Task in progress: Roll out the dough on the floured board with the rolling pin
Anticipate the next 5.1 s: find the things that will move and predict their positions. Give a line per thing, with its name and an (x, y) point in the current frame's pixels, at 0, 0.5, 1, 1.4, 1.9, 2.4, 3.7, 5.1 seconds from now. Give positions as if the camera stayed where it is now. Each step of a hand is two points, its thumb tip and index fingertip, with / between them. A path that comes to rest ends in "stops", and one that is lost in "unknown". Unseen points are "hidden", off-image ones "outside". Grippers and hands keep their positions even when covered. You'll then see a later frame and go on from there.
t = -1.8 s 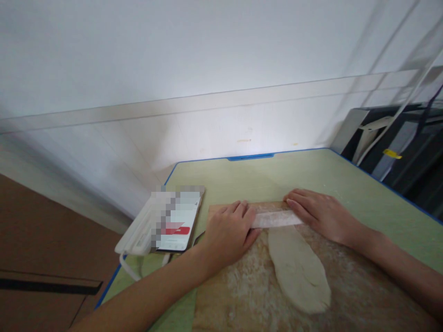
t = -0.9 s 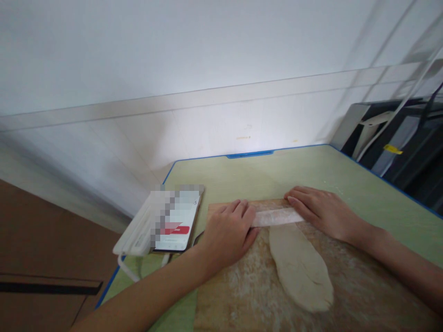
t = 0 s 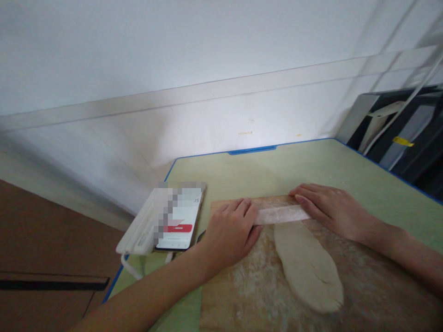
left hand: (259, 227)/(257, 211) (259, 228)/(257, 208) (264, 222)/(258, 205) (268, 228)/(254, 206) (269, 215)/(257, 202) (274, 223)/(260, 201) (280, 226)/(271, 202) (273, 215)/(266, 202)
right hand: (297, 200)/(290, 202) (298, 206)/(285, 194) (291, 199)/(280, 192) (294, 204)/(282, 197) (289, 194)/(280, 191) (294, 202)/(281, 197) (294, 210)/(277, 199) (293, 198)/(283, 199)

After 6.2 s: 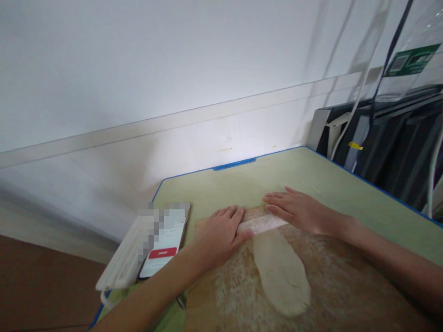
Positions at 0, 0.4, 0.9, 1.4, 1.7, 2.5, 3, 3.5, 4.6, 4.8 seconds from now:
left hand: (253, 233)/(245, 210) (253, 231)/(246, 212) (253, 230)/(246, 212) (253, 229)/(248, 209) (256, 235)/(250, 213) (251, 224)/(244, 209) (253, 228)/(245, 211) (250, 226)/(244, 208) (256, 240)/(247, 214) (265, 258)/(255, 218)

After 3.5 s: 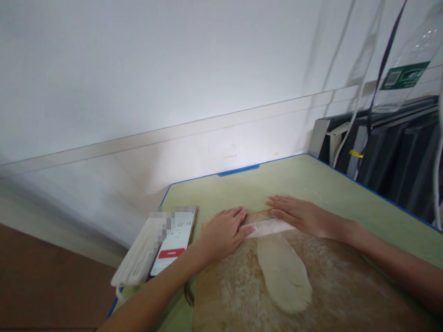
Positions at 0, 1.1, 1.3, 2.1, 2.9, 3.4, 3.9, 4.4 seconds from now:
left hand: (254, 228)/(248, 212) (260, 242)/(251, 217) (268, 259)/(258, 221) (254, 232)/(250, 218) (254, 229)/(249, 222) (254, 230)/(249, 221) (254, 231)/(248, 223) (258, 240)/(253, 221)
right hand: (273, 215)/(264, 205) (274, 215)/(266, 210) (275, 215)/(267, 214) (274, 213)/(269, 218) (275, 213)/(267, 212) (275, 213)/(268, 212) (275, 214)/(269, 213) (279, 222)/(268, 213)

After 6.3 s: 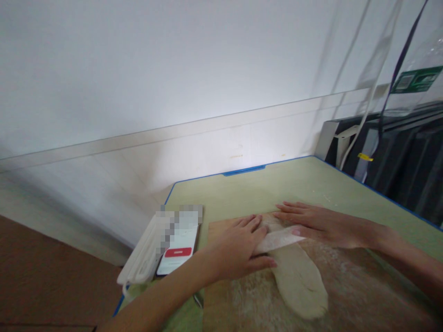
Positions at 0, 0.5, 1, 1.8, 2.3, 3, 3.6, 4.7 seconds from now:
left hand: (279, 269)/(269, 230) (282, 273)/(272, 230) (281, 269)/(271, 233) (280, 268)/(271, 234) (288, 282)/(272, 236) (270, 259)/(274, 231) (265, 263)/(278, 234) (273, 265)/(271, 252)
right hand: (294, 234)/(274, 215) (296, 236)/(275, 216) (295, 236)/(273, 214) (295, 236)/(273, 214) (296, 239)/(274, 216) (296, 236)/(274, 215) (296, 234)/(275, 214) (304, 243)/(293, 234)

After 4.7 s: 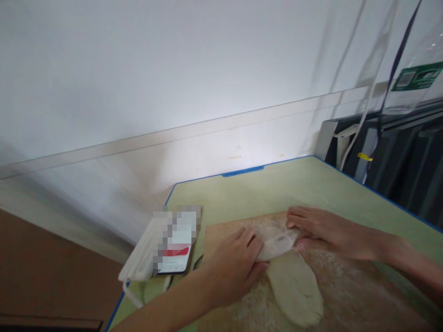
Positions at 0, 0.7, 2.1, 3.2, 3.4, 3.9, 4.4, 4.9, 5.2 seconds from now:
wooden rolling pin: (278, 246) (279, 269) (266, 231) (263, 220) (270, 198) (280, 192) (280, 193) (279, 194) (276, 203)
flattened dough piece: (293, 280) (293, 280) (293, 280) (286, 262) (281, 255) (216, 196) (258, 242) (255, 238) (264, 251)
left hand: (265, 265)/(264, 252) (263, 289)/(253, 272) (265, 238)/(252, 224) outside/(303, 273) (317, 323)/(305, 274) (207, 187)/(213, 192) (278, 280)/(279, 249) (262, 261)/(266, 237) (271, 273)/(271, 245)
right hand: (296, 243)/(287, 235) (296, 275)/(288, 241) (265, 226)/(275, 222) (271, 228)/(274, 227) (278, 202)/(281, 213) (287, 193)/(289, 209) (286, 193)/(288, 208) (283, 195)/(284, 209) (281, 204)/(283, 215)

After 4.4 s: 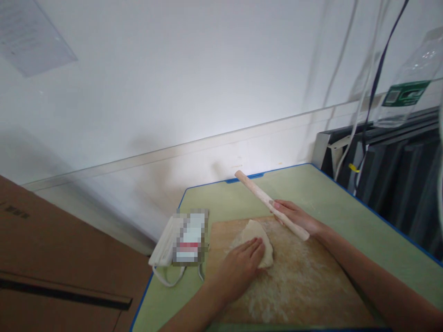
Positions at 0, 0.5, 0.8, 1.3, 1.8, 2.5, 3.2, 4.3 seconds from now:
wooden rolling pin: (269, 203) (270, 204) (266, 211) (253, 238) (252, 229) (252, 237) (252, 228) (252, 236)
flattened dough piece: (253, 242) (250, 238) (254, 249) (253, 253) stops
left hand: (264, 271)/(267, 248) (251, 256)/(256, 238) (254, 263)/(256, 244) (236, 235)/(237, 224) (236, 217)/(235, 211) (239, 233)/(239, 223) (239, 216)/(236, 215) (240, 232)/(237, 221)
right hand: (273, 204)/(277, 215) (271, 205)/(274, 216) (269, 213)/(272, 221) (263, 242)/(262, 228) (255, 219)/(254, 212) (261, 229)/(257, 223) (258, 215)/(258, 210) (264, 230)/(257, 224)

